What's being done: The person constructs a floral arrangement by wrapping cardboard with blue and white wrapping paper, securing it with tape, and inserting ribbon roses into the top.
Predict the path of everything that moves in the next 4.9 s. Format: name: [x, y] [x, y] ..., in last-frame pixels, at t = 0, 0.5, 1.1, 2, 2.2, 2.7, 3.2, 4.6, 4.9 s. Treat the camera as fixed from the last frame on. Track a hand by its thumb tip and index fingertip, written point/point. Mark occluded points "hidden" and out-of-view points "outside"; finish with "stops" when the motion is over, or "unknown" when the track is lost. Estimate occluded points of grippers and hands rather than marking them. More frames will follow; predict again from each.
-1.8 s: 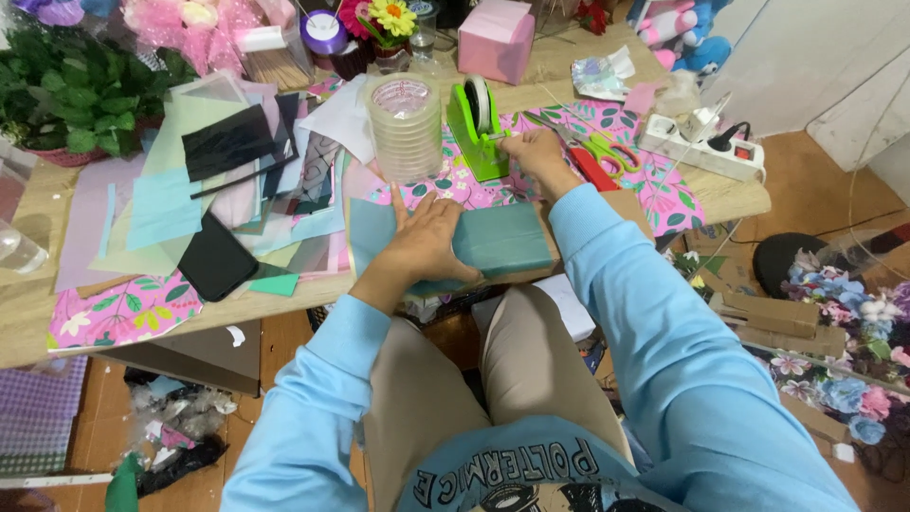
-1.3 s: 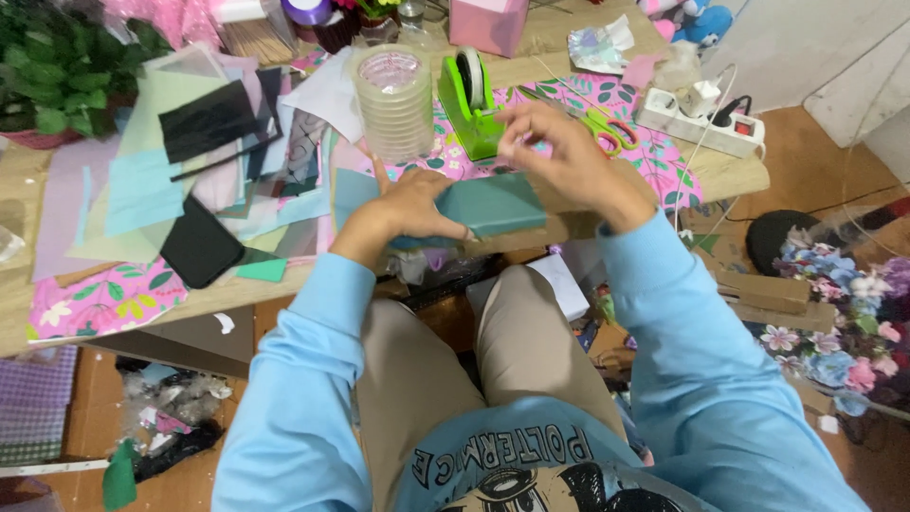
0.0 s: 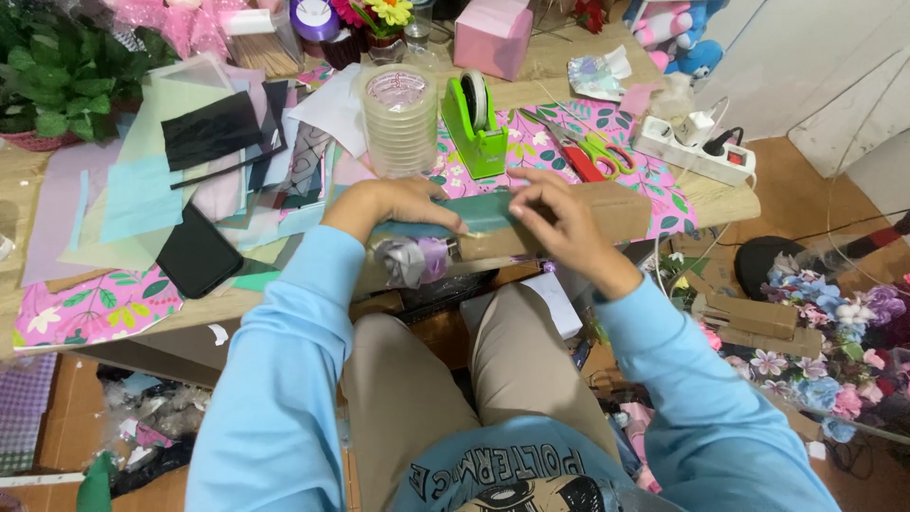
cardboard bouquet with ribbon roses and blue paper: [483, 228] [474, 198] [467, 196] [466, 196] [467, 194] [469, 196] [470, 195] [473, 179] [471, 204]
left hand: [465, 231]/[444, 205] [442, 209]/[453, 199] [445, 205]/[446, 201] [446, 203]/[445, 201] [444, 202]/[447, 198] [446, 203]/[447, 198] [448, 214]/[447, 201] [482, 260]/[413, 211] [429, 259]/[390, 198]
right hand: [510, 211]/[511, 208] [494, 155]/[495, 156] [454, 188]/[452, 189] [454, 195]/[428, 161] [450, 186]/[435, 152] [460, 186]/[429, 158] [513, 225]/[500, 156] [479, 274]/[508, 212] [486, 291]/[499, 238]

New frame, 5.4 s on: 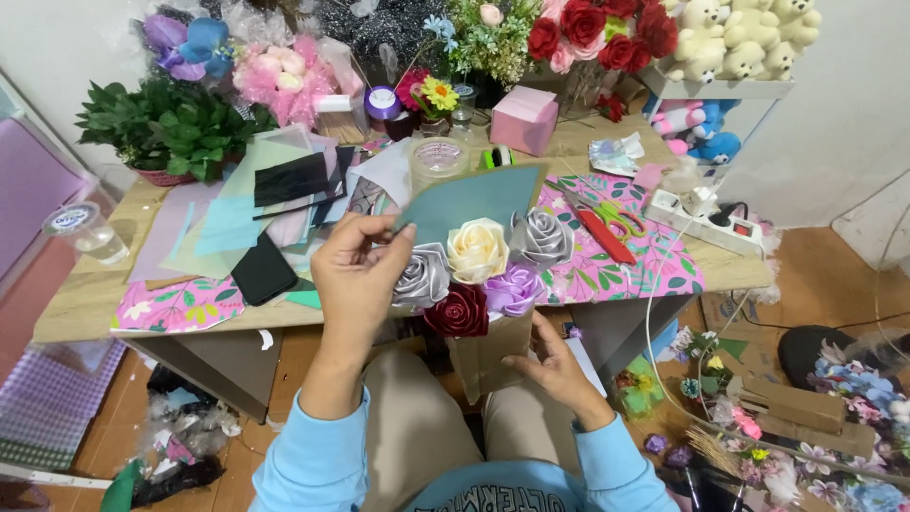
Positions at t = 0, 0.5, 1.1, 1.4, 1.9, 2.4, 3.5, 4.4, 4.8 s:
cardboard bouquet with ribbon roses and blue paper: [481, 292] [525, 235] [463, 139] [459, 133] [459, 137] [456, 152] [460, 160] [464, 173] [471, 186]
left hand: [416, 234]/[400, 224] [356, 238]/[366, 230] [445, 251]/[424, 216] [454, 255]/[420, 223] [445, 264]/[418, 237] [439, 264]/[410, 240] [446, 271]/[419, 244] [447, 288]/[416, 261] [367, 312]/[362, 295]
right hand: [506, 363]/[517, 301] [522, 318]/[538, 267] [471, 226]/[500, 184] [471, 253]/[498, 204] [481, 255]/[512, 209] [472, 257]/[499, 210] [468, 263]/[480, 227] [467, 287]/[482, 244] [480, 286]/[495, 247]

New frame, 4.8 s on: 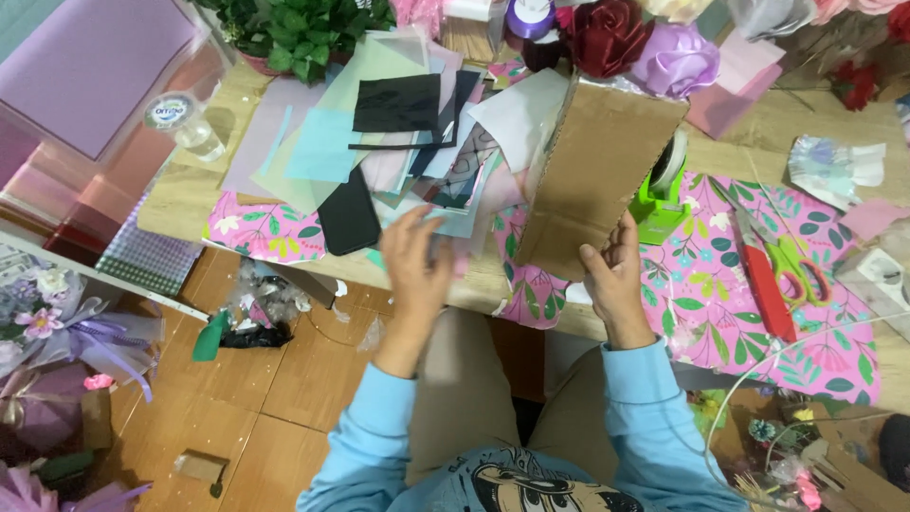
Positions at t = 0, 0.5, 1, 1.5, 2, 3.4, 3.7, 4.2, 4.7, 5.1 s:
cardboard bouquet with ribbon roses and blue paper: [619, 114] [622, 114] [624, 111] [645, 115] [642, 119] [640, 121] [638, 126] [633, 105] stops
black smartphone: [348, 213] [346, 218] [333, 221] [321, 213] stops
translucent white wrapping sheet: hidden hidden hidden hidden hidden hidden [380, 102] [417, 122] [519, 276] [509, 288]
black wrapping paper piece: [397, 104] [397, 104] [397, 104] [397, 104] [475, 123] [355, 130] [340, 128] [311, 124] stops
pale green wrapping sheet: [338, 128] [338, 128] [338, 128] [338, 128] [338, 128] [384, 124] [374, 125] [354, 127] stops
left hand: [446, 240]/[446, 220] [387, 239]/[322, 207] [369, 249]/[306, 200] [360, 197]/[349, 157] [437, 167]/[444, 174] [389, 156]/[381, 160] [328, 100]/[333, 106] [453, 213]/[454, 205] [526, 348]/[524, 324] [495, 306]/[482, 255]
right hand: [583, 245]/[618, 202] [587, 249]/[616, 207] [594, 247]/[617, 210] [597, 253]/[619, 215] [597, 255]/[619, 216] [591, 256]/[613, 216] [592, 257]/[615, 217] [609, 284]/[654, 248] [549, 300]/[557, 261] [562, 312]/[568, 268]

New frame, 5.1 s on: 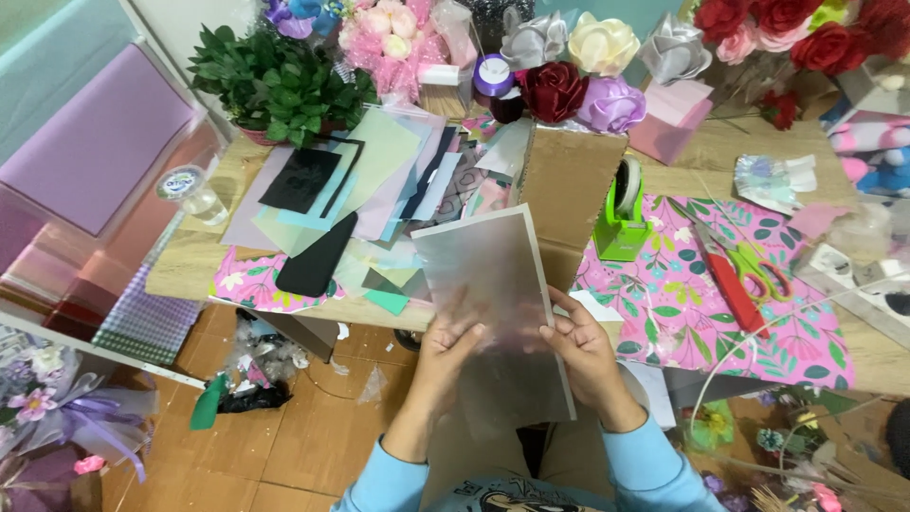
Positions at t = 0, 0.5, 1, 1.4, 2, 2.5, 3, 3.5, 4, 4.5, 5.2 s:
translucent white wrapping sheet: [493, 313] [460, 295] [453, 300] [451, 283] [444, 275] [454, 246] [444, 225] [450, 227] [454, 243] [453, 249] [451, 260]
left hand: [482, 330]/[464, 285] [465, 309]/[473, 274] [489, 330]/[490, 286] [451, 288]/[460, 247] [459, 295]/[478, 240] [476, 302]/[479, 273] [493, 287]/[488, 281] [489, 292]/[480, 288] [493, 290]/[492, 284] [503, 297]/[498, 288] [412, 231]/[412, 246]
right hand: [545, 330]/[546, 289] [502, 376]/[492, 338] [519, 365]/[496, 331] [496, 366]/[527, 289] [530, 333]/[531, 289] [539, 304]/[529, 287] [526, 302]/[521, 286] [533, 295]/[527, 288] [525, 294]/[519, 290] [517, 288]/[512, 286] [526, 299]/[520, 295]

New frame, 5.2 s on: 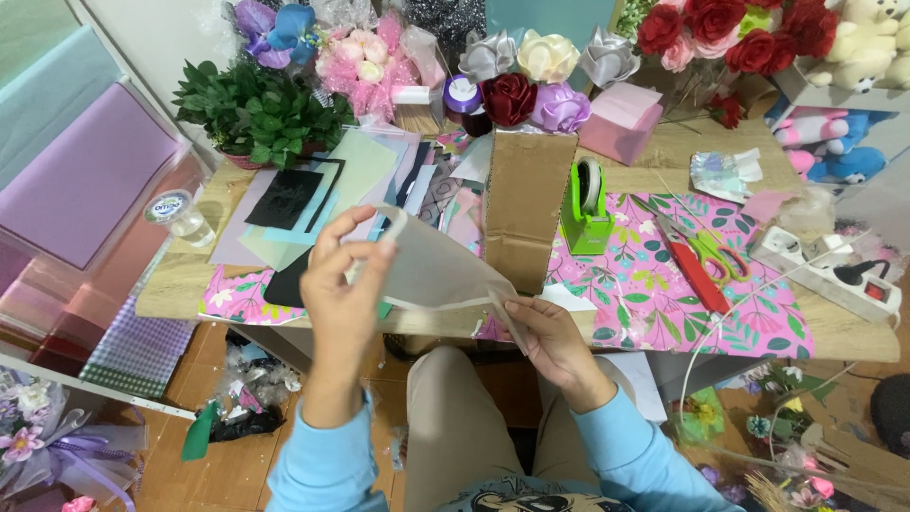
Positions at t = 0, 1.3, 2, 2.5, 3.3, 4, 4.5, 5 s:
translucent white wrapping sheet: [434, 270] [434, 256] [462, 220] [464, 222] [440, 235] [452, 234] [445, 230] [435, 239]
left hand: [392, 243]/[393, 258] [487, 309]/[491, 303] [492, 312]/[490, 300] [487, 322]/[490, 319] [492, 308]/[488, 308] [499, 309]/[498, 308] [493, 312]/[500, 301] [499, 312]/[496, 299]

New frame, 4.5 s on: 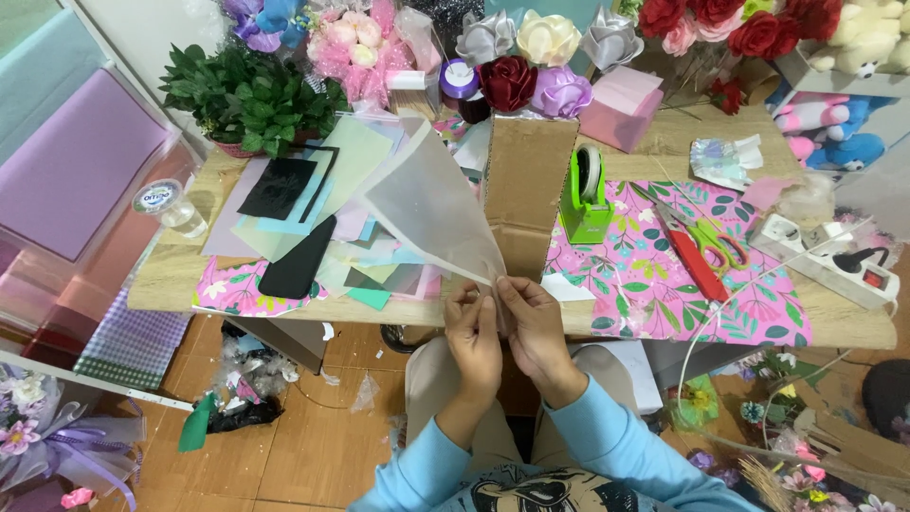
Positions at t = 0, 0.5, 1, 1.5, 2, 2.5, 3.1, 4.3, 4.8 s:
cardboard bouquet with ribbon roses and blue paper: [536, 127] [536, 127] [536, 127] [565, 129] [617, 180] [582, 185] [560, 175] [565, 186] [564, 177]
translucent white wrapping sheet: [438, 216] [427, 225] [588, 140] [750, 10] outside outside [661, 1] [701, 43] [702, 30]
left hand: [487, 299]/[494, 288] [493, 298]/[490, 285] [492, 261]/[476, 238] [549, 196]/[507, 158] [584, 249]/[544, 188] [574, 252]/[527, 202] [557, 250]/[509, 209] stops
right hand: [503, 281]/[498, 286] [497, 282]/[497, 278] [598, 261]/[605, 251] [698, 139]/[710, 135] [640, 161]/[633, 157] [633, 157]/[641, 150] [595, 183]/[601, 158] [604, 182]/[609, 165] [607, 183]/[607, 168]

